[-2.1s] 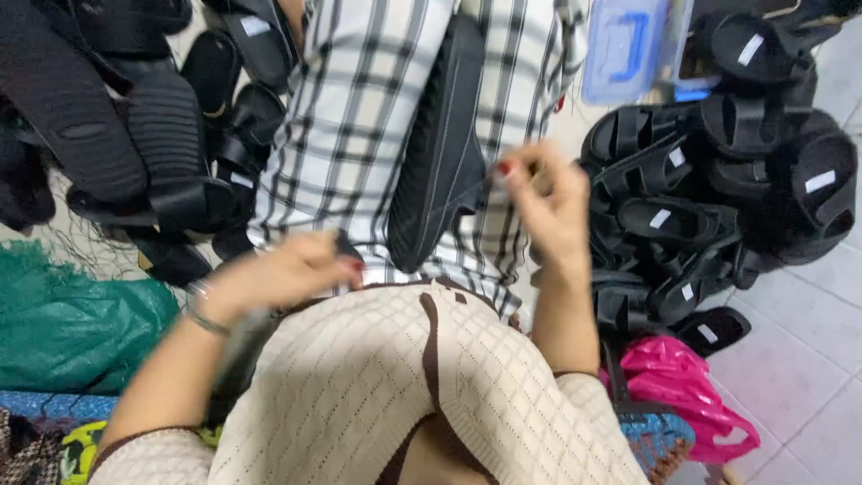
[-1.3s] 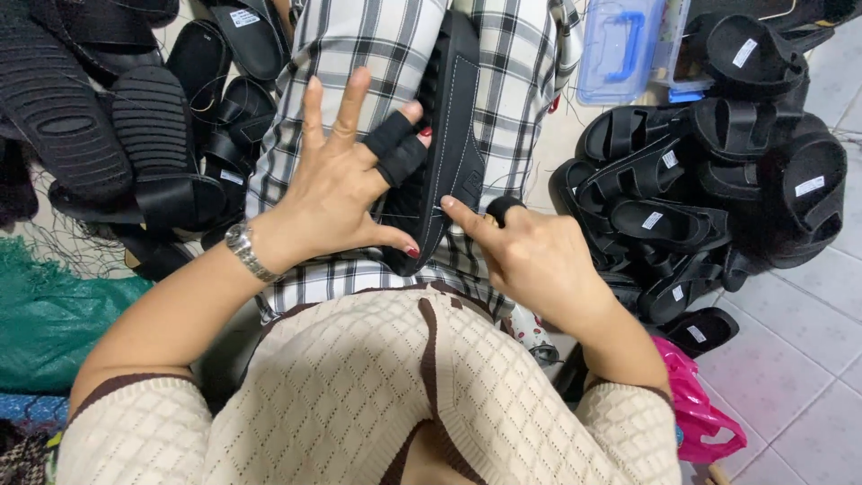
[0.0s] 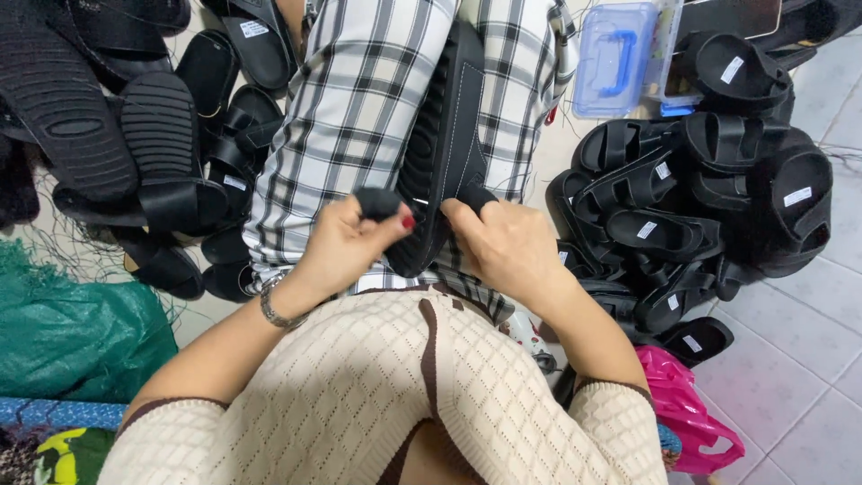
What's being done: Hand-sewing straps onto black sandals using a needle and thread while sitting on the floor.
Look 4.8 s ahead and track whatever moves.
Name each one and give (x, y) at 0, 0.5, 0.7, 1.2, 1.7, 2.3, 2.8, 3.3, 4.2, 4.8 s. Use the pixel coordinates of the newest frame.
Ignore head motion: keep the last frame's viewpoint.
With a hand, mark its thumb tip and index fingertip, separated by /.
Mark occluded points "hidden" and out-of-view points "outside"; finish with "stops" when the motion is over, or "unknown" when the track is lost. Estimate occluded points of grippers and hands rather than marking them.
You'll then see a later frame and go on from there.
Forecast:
wooden-handled sewing awl: (451, 210) (450, 218) (458, 233) (452, 222) (452, 212) (452, 215) (502, 249) (496, 239) (718, 221) (537, 222)
thin sewing thread: (416, 212) (419, 216) (416, 230) (408, 240) (393, 218) (414, 207) (440, 218) (419, 213) (541, 200) (458, 228)
left hand: (409, 217)/(408, 202) (412, 228)/(411, 217) (404, 242)/(407, 221) (405, 261)/(408, 243) (234, 145)/(223, 125) (401, 218)/(405, 197) (446, 260)/(426, 175) (399, 225)/(341, 139) (309, 151)/(275, 167) (418, 227)/(429, 215)
right hand: (462, 223)/(449, 202) (467, 229)/(446, 207) (487, 245)/(453, 213) (480, 244)/(445, 206) (464, 225)/(472, 216) (465, 231)/(457, 212) (484, 258)/(479, 216) (458, 252)/(470, 216) (711, 176)/(710, 172) (520, 219)/(511, 231)

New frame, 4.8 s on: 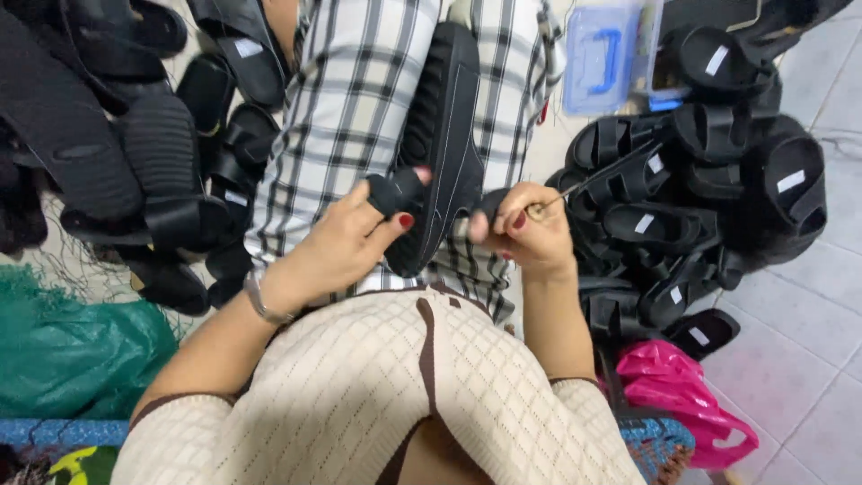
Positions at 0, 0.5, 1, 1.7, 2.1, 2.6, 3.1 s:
black sandal with white stitching: (438, 145) (438, 139) (440, 162) (434, 124) (431, 116) (445, 140) (447, 116)
wooden-handled sewing awl: (531, 213) (498, 180) hidden hidden hidden (574, 131) (470, 103)
thin sewing thread: (451, 222) (438, 204) hidden hidden hidden hidden hidden
left hand: (411, 223)/(422, 210) (403, 240)/(367, 262) (428, 257)/(401, 228) outside outside (417, 200)/(391, 145) (438, 211)/(415, 170)
right hand: (513, 211)/(505, 223) (467, 158)/(466, 177) (434, 111)/(481, 43) (458, 165)/(478, 103) (459, 156)/(481, 96) (556, 155)/(576, 82) (447, 98)/(495, 8)

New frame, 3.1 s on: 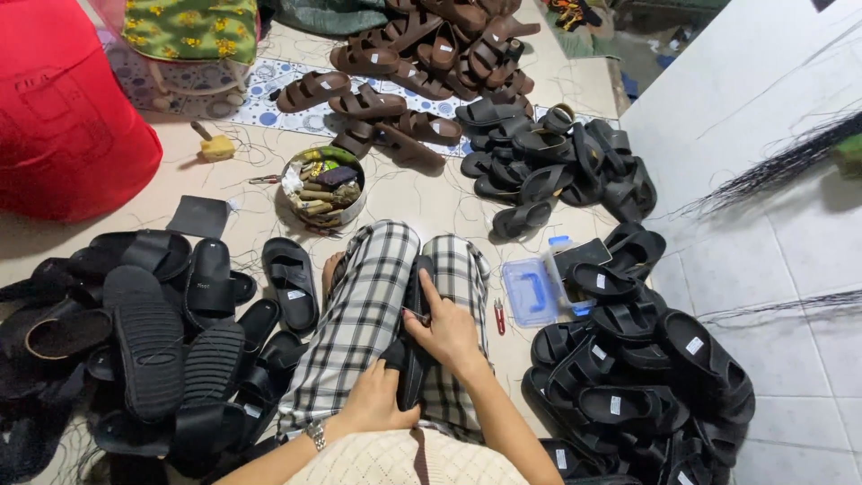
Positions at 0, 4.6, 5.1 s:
black sandal with white stitching: (414, 334) (430, 358) (434, 303)
wooden-handled sewing awl: (422, 318) (460, 343) (503, 334)
left hand: (417, 408)/(397, 379) (653, 448)/(666, 438) (416, 358)/(420, 305)
right hand: (408, 317)/(425, 271) (434, 342)/(449, 301) (497, 350)/(482, 313)

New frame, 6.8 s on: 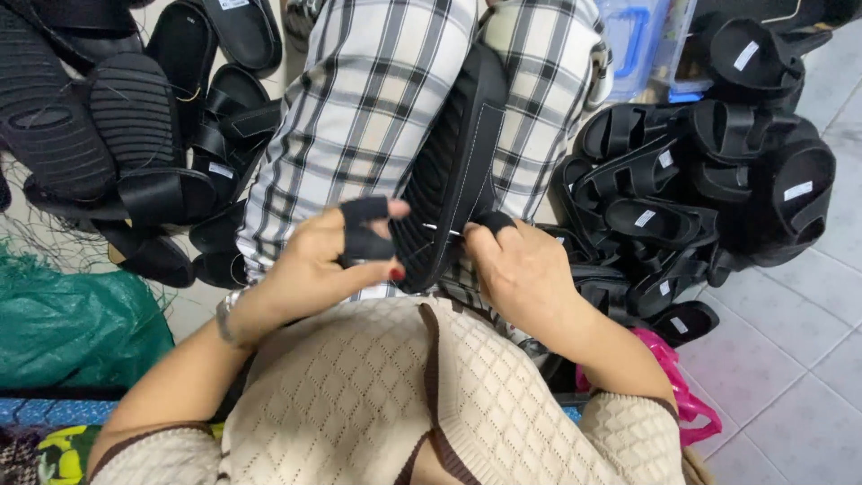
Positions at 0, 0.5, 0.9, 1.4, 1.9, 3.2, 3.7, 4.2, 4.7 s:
wooden-handled sewing awl: (461, 234) (454, 231) (496, 256) (509, 255) (456, 261) (592, 166) (474, 228) (466, 230) (459, 216)
thin sewing thread: (418, 249) (424, 231) (452, 234) (445, 236) (442, 232) (448, 217) (412, 227) stops
left hand: (398, 267)/(393, 261) (436, 264)/(419, 233) (432, 271)/(410, 172) (448, 267)/(434, 166) (414, 233)/(408, 195) (293, 244)/(278, 254) (412, 263)/(435, 133) (418, 264)/(443, 147) (400, 253)/(395, 242)
right hand: (476, 242)/(467, 230) (476, 241)/(457, 225) (480, 262)/(478, 238) (464, 269)/(468, 265) (476, 258)/(474, 249) (552, 159)/(577, 136) (488, 243)/(458, 208) (476, 250)/(458, 209) (469, 228)/(463, 210)

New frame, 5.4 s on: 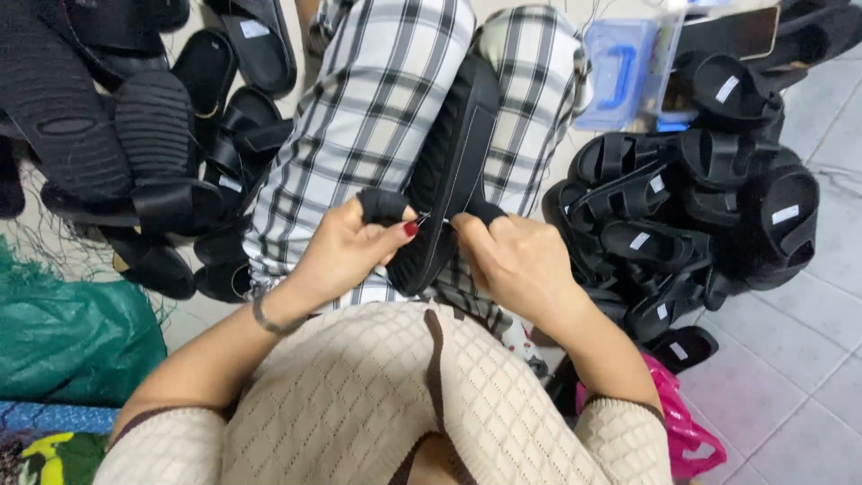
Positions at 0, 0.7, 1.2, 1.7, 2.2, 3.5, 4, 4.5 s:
wooden-handled sewing awl: (454, 222) (454, 217) (456, 215) (482, 244) (513, 254) (538, 263) (539, 193) (475, 218)
thin sewing thread: (420, 218) (413, 217) (413, 228) (445, 223) (450, 227) (457, 225) (464, 214) (413, 212)
left hand: (410, 233)/(417, 215) (403, 224)/(406, 212) (403, 223)/(404, 211) (433, 263)/(424, 223) (436, 266)/(427, 174) (399, 279)/(398, 281) (378, 283)/(346, 308) (399, 225)/(414, 107)
right hand: (468, 229)/(461, 219) (471, 227)/(450, 204) (469, 230)/(449, 203) (516, 268)/(476, 222) (486, 266)/(486, 266) (504, 259)/(499, 257) (511, 174)/(514, 177) (490, 234)/(462, 197)

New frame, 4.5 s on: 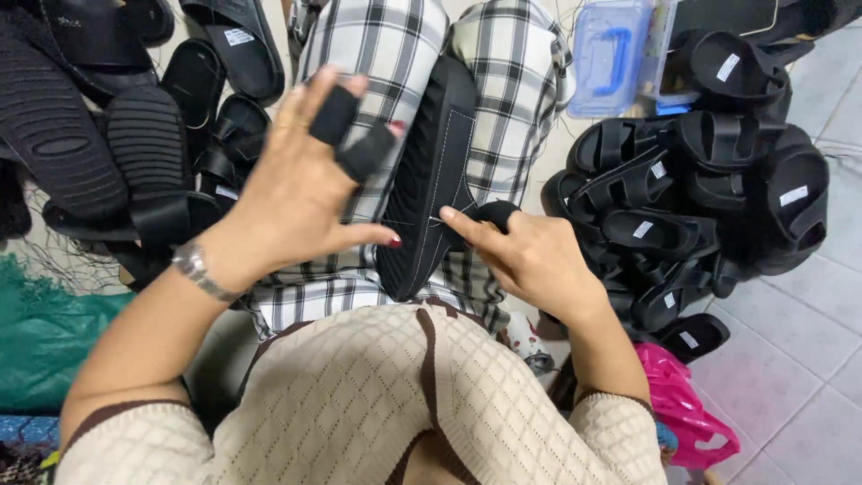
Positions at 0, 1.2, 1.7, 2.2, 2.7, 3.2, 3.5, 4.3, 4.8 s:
wooden-handled sewing awl: (463, 226) (466, 227) (451, 215) (443, 210) (443, 209) (505, 251) (536, 269) (529, 225) (553, 195)
thin sewing thread: (401, 224) (402, 222) (408, 234) (411, 218) (411, 217) (438, 212) (456, 225) (444, 205) (445, 214)
left hand: (389, 237)/(396, 122) (416, 260)/(441, 146) (386, 250)/(379, 243) (432, 263)/(410, 231) (422, 248)/(406, 222) (400, 258)/(368, 171) (434, 266)/(419, 177) (366, 203)/(343, 198) (411, 240)/(369, 243)
right hand: (480, 241)/(449, 207) (490, 257)/(453, 208) (462, 229)/(463, 218) (461, 229)/(446, 206) (460, 229)/(441, 204) (474, 249)/(481, 217) (501, 280)/(497, 279) (520, 221)/(541, 158) (513, 183)/(516, 192)

